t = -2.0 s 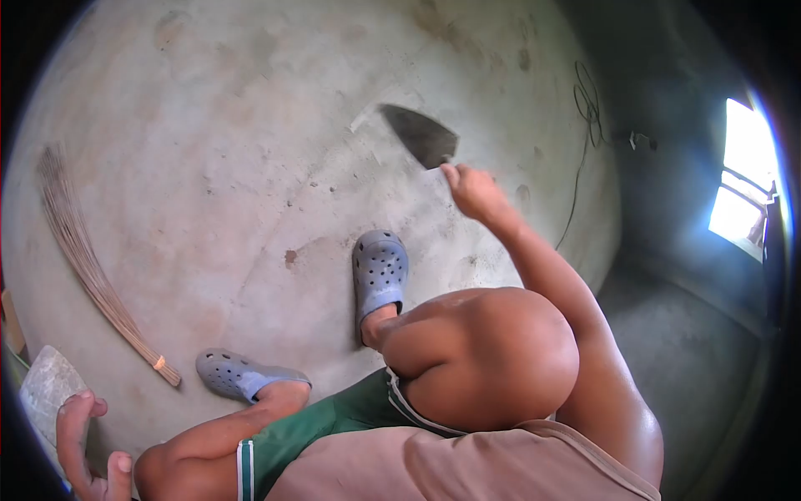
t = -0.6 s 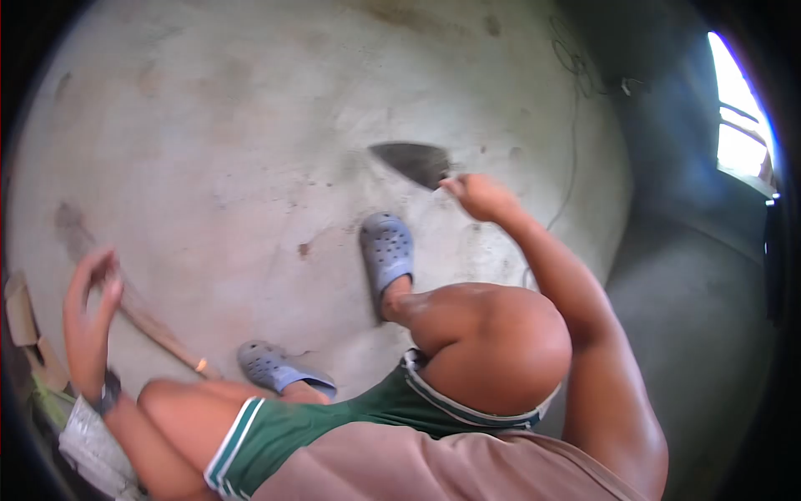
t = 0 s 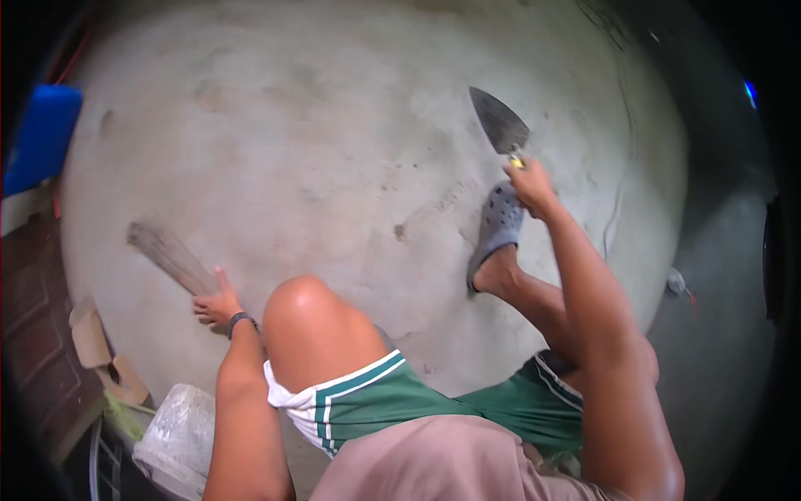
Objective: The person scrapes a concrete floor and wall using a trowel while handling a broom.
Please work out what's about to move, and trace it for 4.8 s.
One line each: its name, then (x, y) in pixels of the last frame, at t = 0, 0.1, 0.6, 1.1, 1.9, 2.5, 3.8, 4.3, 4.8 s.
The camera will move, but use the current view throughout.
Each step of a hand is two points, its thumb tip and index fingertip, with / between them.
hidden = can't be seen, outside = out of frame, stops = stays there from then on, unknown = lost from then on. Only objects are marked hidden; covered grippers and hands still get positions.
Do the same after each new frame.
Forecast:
pointed metal trowel: (502, 127) (510, 128) (453, 196) (472, 175) (520, 194) (460, 213) (471, 210) (440, 228) (428, 240)
right hand: (505, 165)/(511, 169) (507, 152)/(507, 172) (465, 220)/(467, 238) (489, 197)/(491, 222) (515, 215)/(505, 244) (476, 231)/(477, 251) (467, 234)/(465, 257) (441, 256)/(436, 281) (446, 268)/(451, 284)

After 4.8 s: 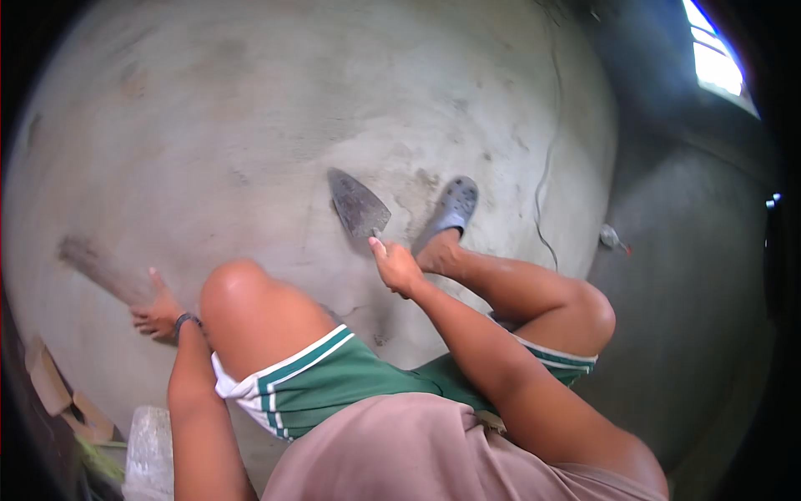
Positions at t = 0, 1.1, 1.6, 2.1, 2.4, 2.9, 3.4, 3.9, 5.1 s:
pointed metal trowel: (360, 209) outside (140, 27) (140, 31) (176, 102) (142, 54) (112, 95) (111, 72) (119, 154)
left hand: (154, 271)/(129, 310) (156, 293)/(129, 313) (149, 490)/(131, 479) (193, 470)/(176, 467) (164, 447)/(147, 435) (177, 467)/(159, 452) (174, 462)/(159, 448) (185, 476)/(169, 464) (192, 485)/(172, 472)
right hand: (382, 235)/(388, 252) outside (163, 14)/(193, 4) (153, 26)/(180, 20) (199, 75)/(210, 59) (168, 40)/(190, 34) (131, 75)/(147, 63) (128, 55)/(152, 43) (143, 129)/(151, 119)

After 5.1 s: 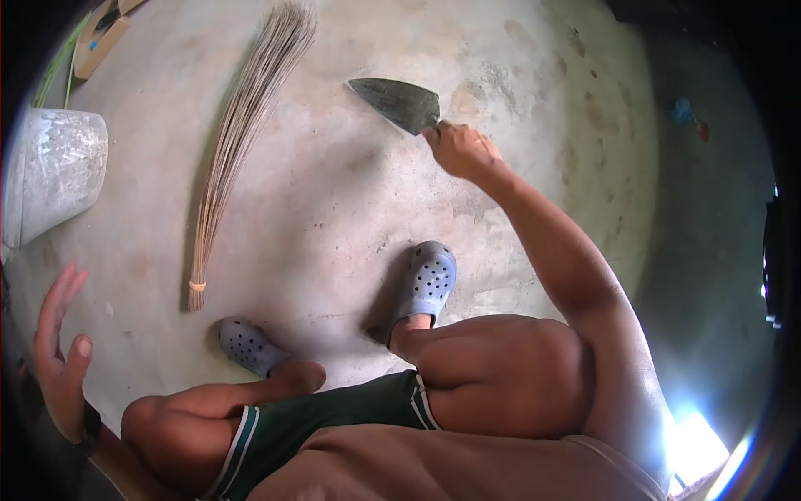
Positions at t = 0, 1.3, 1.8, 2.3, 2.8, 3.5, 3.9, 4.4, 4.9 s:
pointed metal trowel: (403, 105) (330, 240) (328, 201) (320, 199) (548, 105) (521, 145) (514, 143) (494, 151) (450, 138)
left hand: (83, 340)/(68, 272) (77, 350)/(57, 281) (75, 344)/(57, 275) (82, 347)/(62, 277) (73, 331)/(65, 278) (71, 306)/(75, 261) (74, 314)/(70, 262) (73, 320)/(76, 278) (76, 310)/(82, 270)
right hand: (429, 136)/(438, 142) (373, 244)/(379, 235) (376, 220)/(385, 218) (365, 226)/(377, 218) (554, 143)/(550, 147) (529, 172)/(529, 188) (514, 175)/(518, 185) (504, 185)/(512, 192) (470, 173)/(479, 184)

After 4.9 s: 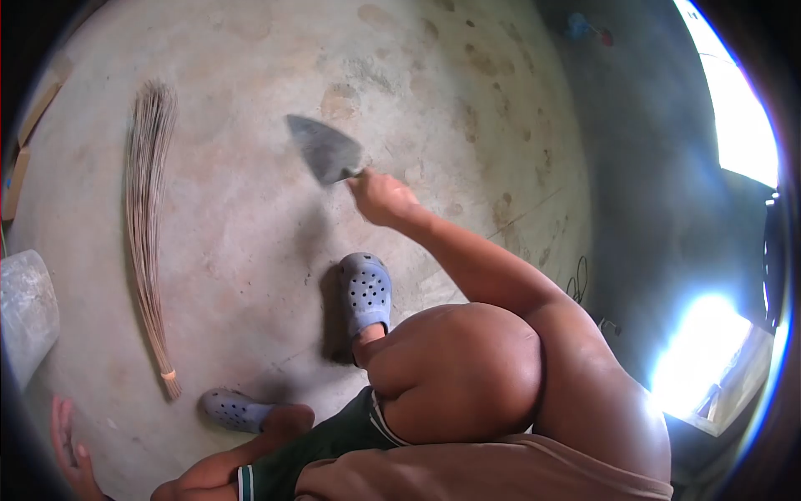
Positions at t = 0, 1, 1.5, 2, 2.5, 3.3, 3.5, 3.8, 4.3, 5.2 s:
pointed metal trowel: (327, 150) (393, 102) (426, 70) (406, 71) (402, 79) (381, 62) (379, 62) (386, 65) (393, 57) (385, 46)
left hand: (77, 437)/(68, 404) (72, 425)/(58, 387) (154, 284)/(124, 244) (159, 245)/(120, 227) unknown
right hand: (358, 177)/(374, 182) (412, 124)/(423, 137) (424, 87)/(419, 96) (403, 91)/(399, 107) (402, 99)/(400, 114) (388, 85)/(392, 103) (388, 88)/(395, 108) (398, 89)/(402, 108) (395, 79)/(398, 102) (378, 69)/(383, 92)

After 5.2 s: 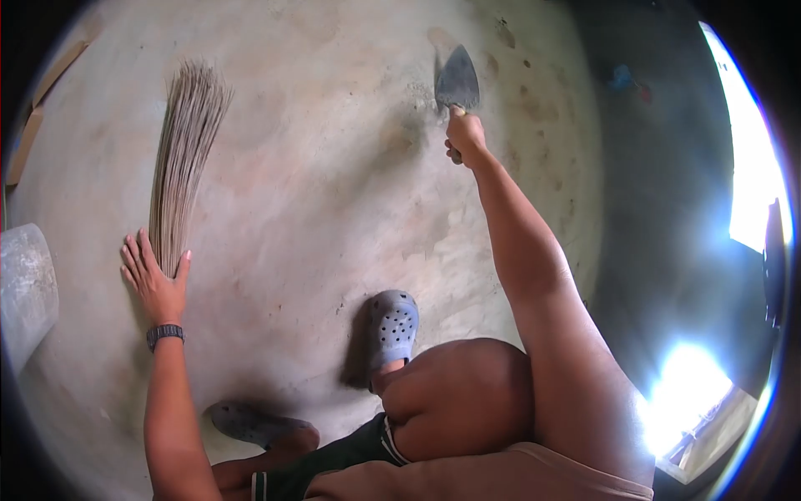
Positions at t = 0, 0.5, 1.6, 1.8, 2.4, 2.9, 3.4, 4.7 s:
pointed metal trowel: (457, 83) (440, 88) (429, 76) (460, 68) (438, 140) (454, 133) (449, 150) (413, 125)
right hand: (446, 107)/(445, 130) (447, 114)/(448, 139) (435, 104)/(440, 126) (459, 101)/(464, 120) (456, 179)/(463, 183) (479, 162)/(488, 172) (467, 171)/(478, 193) (437, 164)/(446, 170)

